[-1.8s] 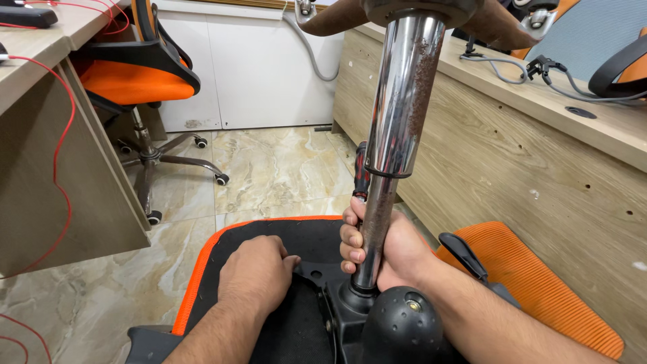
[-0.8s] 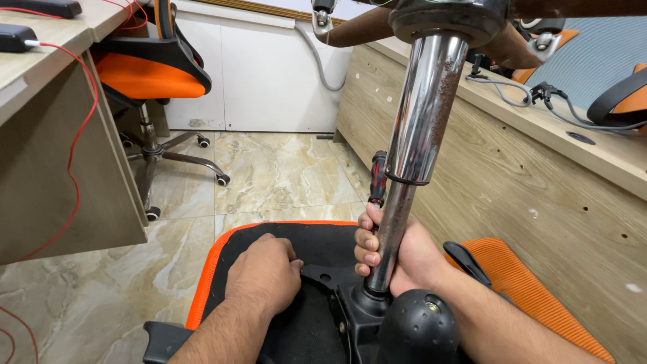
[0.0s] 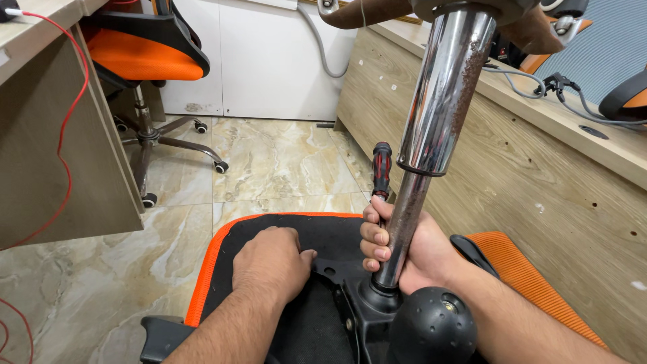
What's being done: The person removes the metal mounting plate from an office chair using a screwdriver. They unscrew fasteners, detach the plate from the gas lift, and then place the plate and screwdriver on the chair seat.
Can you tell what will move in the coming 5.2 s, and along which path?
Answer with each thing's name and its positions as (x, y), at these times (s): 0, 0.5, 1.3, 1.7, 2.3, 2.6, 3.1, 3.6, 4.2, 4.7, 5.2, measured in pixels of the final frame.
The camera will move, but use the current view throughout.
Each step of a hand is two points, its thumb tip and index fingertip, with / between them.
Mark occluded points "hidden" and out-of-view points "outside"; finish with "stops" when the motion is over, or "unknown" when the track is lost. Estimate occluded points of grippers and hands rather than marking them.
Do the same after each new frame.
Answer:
left hand: (311, 256)/(295, 254) (311, 253)/(297, 253) (306, 257)/(299, 254) (300, 260)/(309, 241) (304, 256)/(301, 242) (308, 254)/(305, 240) (306, 258)/(298, 245) (313, 247)/(307, 232) (309, 245)/(300, 233) (311, 247)/(303, 236) (305, 252)/(297, 241)

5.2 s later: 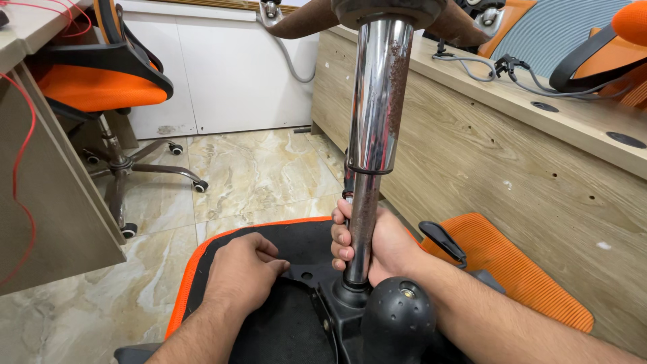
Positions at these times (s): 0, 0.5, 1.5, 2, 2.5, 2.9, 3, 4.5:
left hand: (282, 267)/(273, 256) (284, 267)/(271, 248) (279, 267)/(268, 247) (280, 267)/(268, 245) (279, 267)/(268, 250) (277, 266)/(267, 240) stops

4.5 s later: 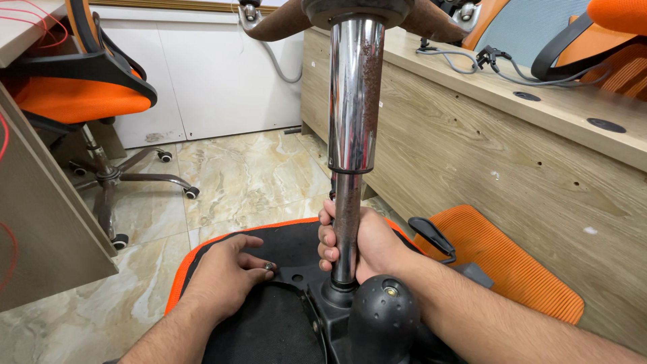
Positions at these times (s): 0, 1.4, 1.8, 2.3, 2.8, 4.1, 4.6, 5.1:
left hand: (270, 272)/(260, 247) (268, 267)/(271, 260) (272, 268)/(268, 263) (278, 264)/(268, 269) (276, 267)/(261, 268) (280, 259)/(258, 263) (271, 250)/(256, 257) (285, 265)/(271, 275)

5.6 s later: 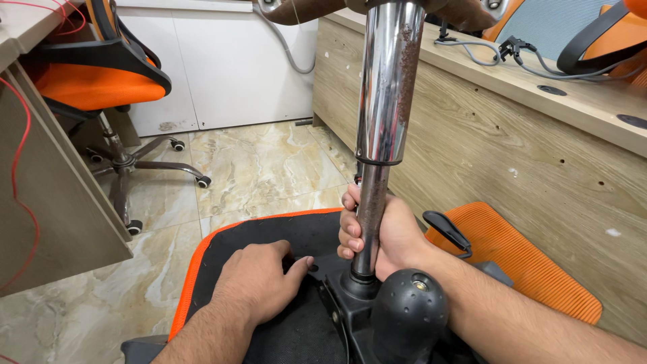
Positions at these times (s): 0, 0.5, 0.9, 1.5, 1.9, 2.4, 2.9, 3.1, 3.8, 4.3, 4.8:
red and black screwdriver: (358, 179) (372, 172) (380, 160) (385, 172) (388, 178) (391, 185) (440, 187) (426, 166) (388, 135) (380, 145) (395, 178)
wheeled chair base with gas lift and mounting plate: (378, 162) (397, 150) (406, 134) (400, 123) (401, 123) (391, 113) (338, 109) (294, 122) (293, 161) (306, 209) (319, 212)
left hand: (310, 261)/(288, 267) (297, 255)/(282, 262) (301, 267)/(304, 256) (382, 253)/(358, 249) (388, 251)/(377, 241) (384, 207)/(359, 212) (353, 187)/(345, 199) (328, 184)/(326, 199) (290, 175)/(308, 193) (277, 190)/(278, 212) (322, 182)/(305, 217)
right hand: (356, 183)/(353, 204) (367, 178)/(365, 197) (372, 166)/(371, 181) (374, 164)/(373, 174) (390, 186)/(373, 188) (438, 230)/(433, 244) (437, 188)/(423, 194) (426, 165)/(417, 183) (382, 123)/(368, 142) (372, 137)/(353, 147) (383, 181)/(369, 182)

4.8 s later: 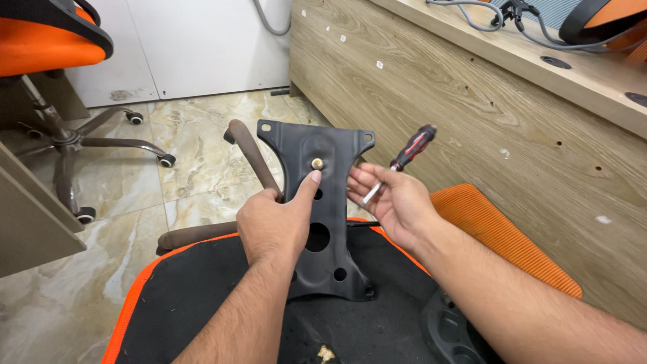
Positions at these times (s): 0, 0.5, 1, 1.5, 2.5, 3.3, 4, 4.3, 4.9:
red and black screwdriver: (395, 168) (362, 195) (360, 200) (381, 202) (377, 203) (358, 182) (377, 185) (410, 190) (421, 208)
wheeled chair base with gas lift and mounting plate: (311, 207) (322, 210) (313, 207) (333, 205) (329, 200) (300, 194) (299, 173) stops
black and orange chair seat: (308, 329) (308, 329) (308, 329) (308, 329) (308, 329) (308, 329) (308, 329) (293, 329) (295, 339)
left hand: (317, 175)/(296, 214) (313, 192)/(297, 216) (309, 204)/(287, 226) (327, 212)/(307, 237) (321, 226)/(292, 234) (287, 210)/(274, 220) (268, 211)/(262, 213) (243, 236)/(235, 237) (220, 258)/(210, 257)
right hand: (382, 170)/(366, 171) (361, 208)/(347, 211) (360, 209)/(343, 212) (380, 206)/(370, 212) (380, 207)/(374, 221) (358, 187)/(347, 194) (386, 191)/(374, 204) (420, 196)/(415, 213) (431, 214)/(422, 229)

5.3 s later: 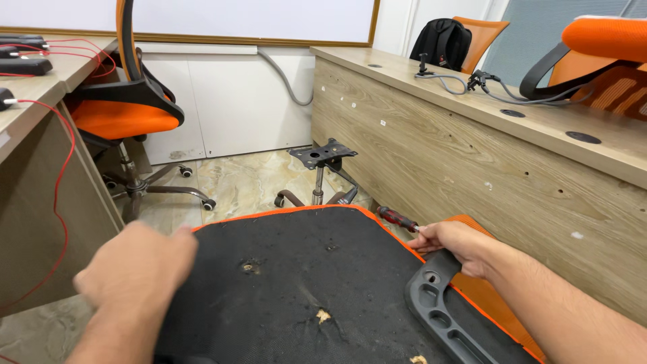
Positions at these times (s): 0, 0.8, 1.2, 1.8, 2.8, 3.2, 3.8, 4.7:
red and black screwdriver: (416, 227) (443, 182) (421, 202) (391, 185) (373, 187) (422, 186) (431, 202) (435, 216)
black and orange chair seat: (306, 296) (303, 263) (296, 278) stops
left hand: (181, 234)/(149, 249) (180, 229)/(139, 276) (180, 256)/(135, 285) (307, 226)/(322, 230) (314, 243)/(317, 252) (314, 251)/(318, 260) (314, 253)/(317, 260) (299, 266)/(306, 271)
right hand: (422, 227)/(417, 241) (450, 191)/(443, 203) (427, 209)/(418, 225) (399, 189)/(395, 203) (371, 214)/(364, 203) (424, 193)/(421, 206) (433, 188)/(419, 200) (435, 198)/(425, 210)

